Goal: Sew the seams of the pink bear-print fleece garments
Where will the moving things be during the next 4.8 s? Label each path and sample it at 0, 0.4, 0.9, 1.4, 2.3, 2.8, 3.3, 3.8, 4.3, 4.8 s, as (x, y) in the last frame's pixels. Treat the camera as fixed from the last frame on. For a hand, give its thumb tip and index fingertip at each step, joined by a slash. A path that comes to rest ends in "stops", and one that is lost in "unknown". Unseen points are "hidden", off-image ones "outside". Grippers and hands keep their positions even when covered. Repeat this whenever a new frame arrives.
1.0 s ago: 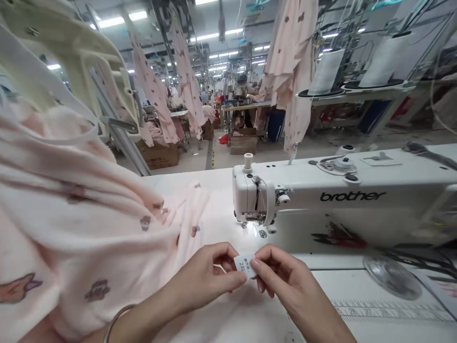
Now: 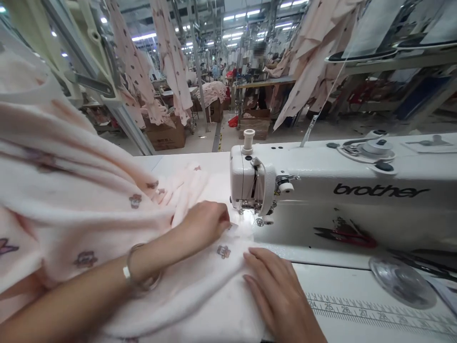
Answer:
small white size label: (232, 225) (227, 229) (242, 237) (242, 236) (242, 236) (245, 238) (244, 237) (240, 224) (236, 220) (238, 219)
pink bear-print fleece garment: (118, 229) (116, 232) (127, 233) (130, 232) (127, 232) (126, 230) (131, 231) (134, 224) stops
left hand: (225, 219)/(223, 222) (221, 225)/(224, 222) (240, 234)/(236, 237) (242, 233)/(236, 235) (239, 234)/(235, 231) (234, 271)/(243, 244) (232, 272)/(244, 245) (229, 257)/(240, 233) (227, 248)/(240, 225) (227, 246)/(241, 226)
right hand: (256, 276)/(249, 258) (246, 279)/(239, 267) (251, 261)/(251, 241) (250, 262)/(250, 242) (252, 259)/(248, 242) (253, 260)/(249, 243) (256, 255)/(251, 239) (267, 242)/(247, 226) (264, 244)/(243, 223) (266, 246)/(244, 226)

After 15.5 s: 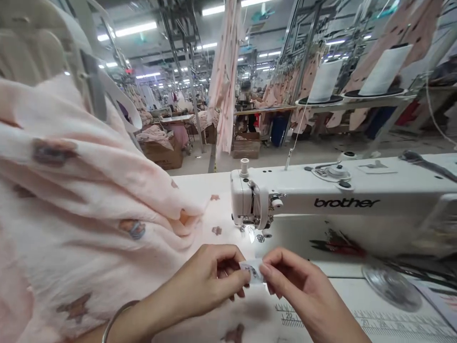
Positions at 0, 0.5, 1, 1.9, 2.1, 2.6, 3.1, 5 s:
small white size label: (252, 272) (247, 263) (255, 275) (232, 244) (231, 248) (244, 250) (244, 251) (241, 240)
pink bear-print fleece garment: (104, 227) (104, 227) (104, 227) (138, 233) (138, 234) (147, 235) (149, 234) (147, 231)
left hand: (253, 276)/(249, 282) (248, 258)/(239, 265) (258, 272)/(248, 274) (231, 241)/(232, 244) (230, 244)/(230, 247) (242, 246)/(238, 251) (242, 246)/(239, 252) (233, 268)/(242, 247)
right hand: (260, 259)/(264, 277) (273, 250)/(270, 237) (261, 265)/(265, 281) (255, 297)/(248, 276) (254, 296)/(249, 281) (257, 272)/(252, 255) (259, 270)/(251, 254) unknown

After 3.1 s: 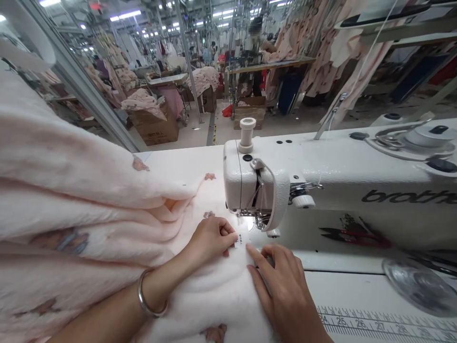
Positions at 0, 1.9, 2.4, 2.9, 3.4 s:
small white size label: (241, 241) (238, 228) (233, 227) (235, 227) (235, 224)
left hand: (238, 235)/(234, 241) (227, 260)/(238, 236) (226, 255)/(238, 231) (227, 254)/(239, 233) (227, 249)/(239, 230)

